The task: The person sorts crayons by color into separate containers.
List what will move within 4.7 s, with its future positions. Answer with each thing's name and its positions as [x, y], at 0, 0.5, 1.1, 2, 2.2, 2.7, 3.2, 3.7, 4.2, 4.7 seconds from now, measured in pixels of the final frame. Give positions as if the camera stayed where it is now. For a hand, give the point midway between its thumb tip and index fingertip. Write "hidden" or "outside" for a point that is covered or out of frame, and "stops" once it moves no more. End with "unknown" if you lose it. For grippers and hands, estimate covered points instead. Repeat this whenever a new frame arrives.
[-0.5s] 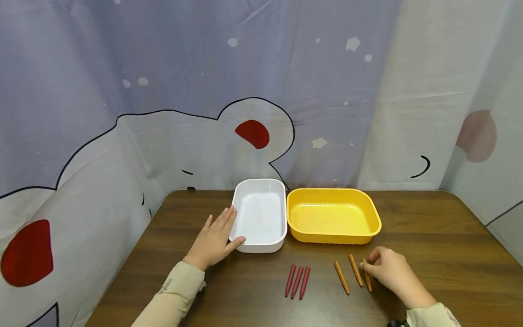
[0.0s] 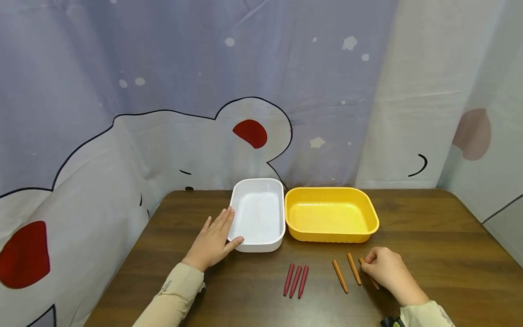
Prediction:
orange crayon: [369, 273] [367, 267] [350, 240] [312, 214] [306, 215] [292, 220] stops
right hand: [359, 264] [357, 255] [341, 227] [306, 205] [301, 206] [303, 207] [316, 210] [332, 235] [344, 249] [346, 258]

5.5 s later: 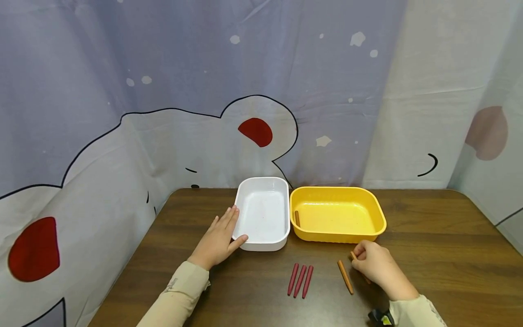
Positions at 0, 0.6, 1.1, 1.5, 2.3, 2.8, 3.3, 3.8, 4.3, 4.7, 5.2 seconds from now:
orange crayon: [360, 267] [349, 260] [341, 243] [329, 223] [313, 218] stops
right hand: [350, 258] [340, 250] [332, 231] [323, 212] [307, 212] [312, 213] [319, 208] [325, 220] [330, 242] [336, 256] [337, 266]

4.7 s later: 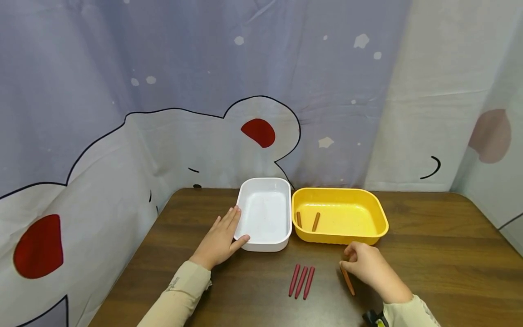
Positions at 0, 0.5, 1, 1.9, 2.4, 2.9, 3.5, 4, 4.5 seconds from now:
orange crayon: [347, 279] [347, 279] [348, 278] [339, 266] [336, 250] [337, 225] [337, 215] [337, 221] [340, 224]
right hand: [338, 258] [339, 268] [339, 267] [329, 256] [327, 238] [330, 214] [330, 208] [330, 217] [331, 216]

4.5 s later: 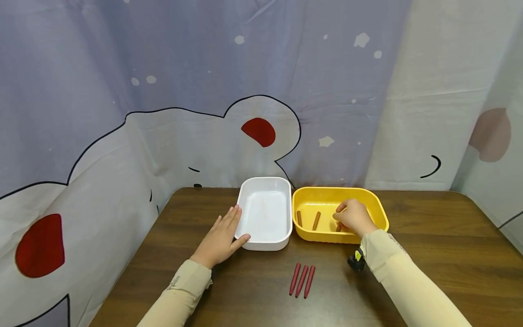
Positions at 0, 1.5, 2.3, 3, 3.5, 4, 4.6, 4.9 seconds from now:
red crayon: [309, 282] [309, 282] [309, 282] [320, 288] [321, 283] [320, 277] [315, 268] [305, 258]
right hand: [331, 215] [316, 247] [308, 266] [314, 272] [316, 278] [313, 268] [305, 253] [296, 243]

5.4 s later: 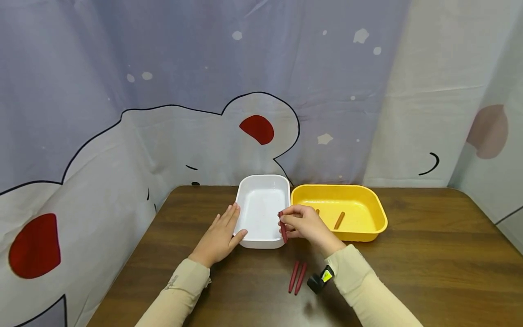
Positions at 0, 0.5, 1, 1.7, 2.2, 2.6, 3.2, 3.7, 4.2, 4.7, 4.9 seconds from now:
red crayon: [283, 228] [267, 219] [258, 223] [244, 226] stops
red crayon: [301, 279] [301, 279] [301, 279] [301, 279] [301, 279] [301, 279] [301, 279] [299, 279] [307, 282] [310, 276] [309, 271]
right hand: [277, 216] [262, 210] [258, 212] [264, 214] [279, 224] [290, 239] [302, 257] [302, 264] [305, 265] [303, 259] [299, 257]

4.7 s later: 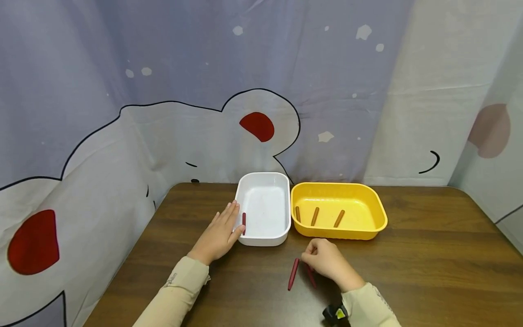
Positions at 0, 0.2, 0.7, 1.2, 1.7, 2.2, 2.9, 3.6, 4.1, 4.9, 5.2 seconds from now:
red crayon: [311, 274] [309, 269] [296, 263] [285, 245] [273, 221] [263, 217] [251, 226] stops
right hand: [302, 256] [299, 254] [289, 246] [281, 229] [270, 208] [258, 205] [260, 211] [272, 216] [284, 227] [292, 254] [294, 261]

